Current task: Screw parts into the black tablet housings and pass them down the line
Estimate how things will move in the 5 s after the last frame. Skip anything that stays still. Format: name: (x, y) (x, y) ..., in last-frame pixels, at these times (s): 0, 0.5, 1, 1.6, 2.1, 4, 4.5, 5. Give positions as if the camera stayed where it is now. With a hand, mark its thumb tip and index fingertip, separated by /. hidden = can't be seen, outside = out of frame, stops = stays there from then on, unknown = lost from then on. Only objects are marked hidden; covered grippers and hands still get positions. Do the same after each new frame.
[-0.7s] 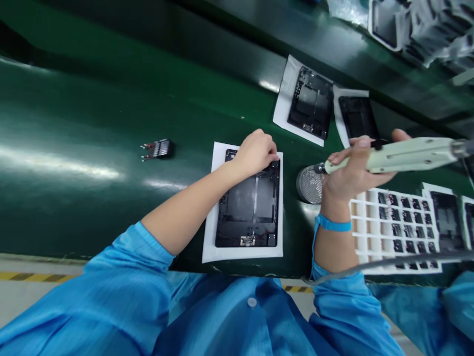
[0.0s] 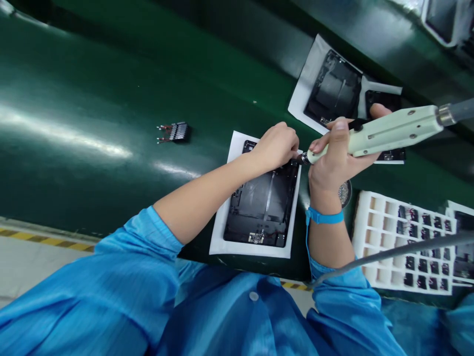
pale green electric screwdriver: (381, 133) (378, 132) (408, 201) (367, 199) (353, 191) hidden hidden (388, 184)
black tablet housing on white sheet: (263, 198) (263, 198) (263, 198) (263, 207) (271, 183) outside stops
black tablet housing on white sheet: (333, 91) (333, 91) (333, 91) (333, 91) (333, 91) (271, 207) (265, 209) (265, 209)
left hand: (293, 153)/(292, 156) (292, 151)/(292, 156) (288, 150)/(289, 153) (230, 221)/(213, 225) (229, 173)/(220, 159) (242, 235)/(239, 206) (180, 137)/(184, 132) (232, 139)/(225, 137)
right hand: (341, 122)/(370, 104) (336, 121)/(360, 106) (373, 171)/(394, 168) (334, 186)/(344, 181) (329, 182)/(342, 171) unknown

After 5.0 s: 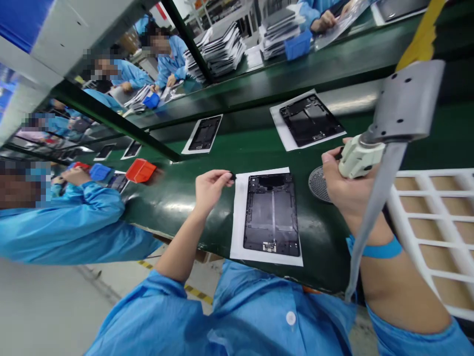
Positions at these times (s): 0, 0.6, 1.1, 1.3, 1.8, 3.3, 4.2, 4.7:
pale green electric screwdriver: (358, 157) (354, 157) (371, 148) (351, 145) (343, 147) (310, 142) (352, 140) (346, 140)
small black wired part: (233, 177) (286, 177) hidden hidden hidden hidden hidden hidden
left hand: (230, 174)/(230, 174) (287, 173)/(287, 178) (293, 173)/(291, 177) (294, 172)/(293, 175) stops
right hand: (323, 159)/(334, 153) (322, 158)/(331, 152) (330, 144)/(356, 133) (316, 142)/(337, 133) (310, 147)/(330, 138) (282, 141)/(304, 134) (317, 137)/(345, 128) (312, 138)/(336, 134)

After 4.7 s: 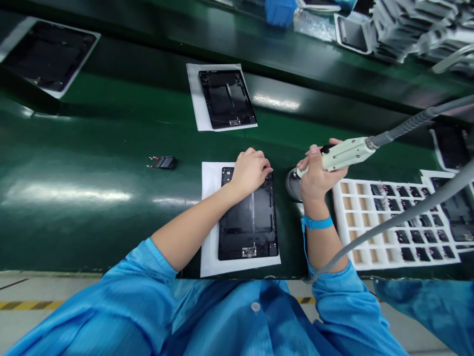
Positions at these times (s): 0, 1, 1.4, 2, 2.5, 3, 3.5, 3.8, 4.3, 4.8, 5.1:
pale green electric screwdriver: (341, 154) (313, 148) (308, 148) (332, 151) (327, 150) (326, 151) stops
left hand: (269, 168)/(268, 172) (267, 167)/(268, 172) (265, 166)/(267, 172) (276, 178)/(277, 175) (276, 176)/(275, 176) stops
right hand: (315, 144)/(327, 143) (287, 140)/(300, 136) (279, 142)/(295, 136) (304, 139)/(321, 133) (299, 140)/(317, 135) stops

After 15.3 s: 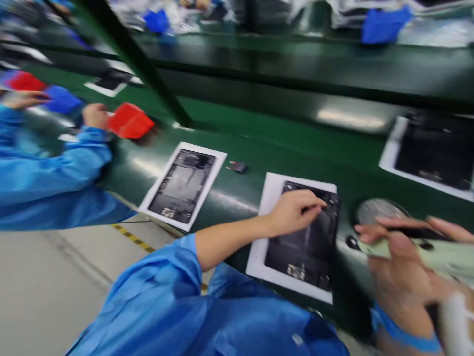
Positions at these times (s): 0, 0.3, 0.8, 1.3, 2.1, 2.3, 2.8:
pale green electric screwdriver: (437, 259) outside outside outside outside outside outside
left hand: (322, 208)/(328, 207) (331, 234)/(339, 231) (334, 240)/(334, 243) (335, 242)/(334, 245) (244, 170)/(247, 161) (249, 170)/(251, 157) (319, 185)/(318, 191)
right hand: (383, 214)/(416, 208) (428, 228)/(467, 222) (421, 229)/(447, 220) (409, 236)/(440, 223) (406, 225)/(442, 219) (409, 221)/(439, 215) (413, 172)/(446, 160)

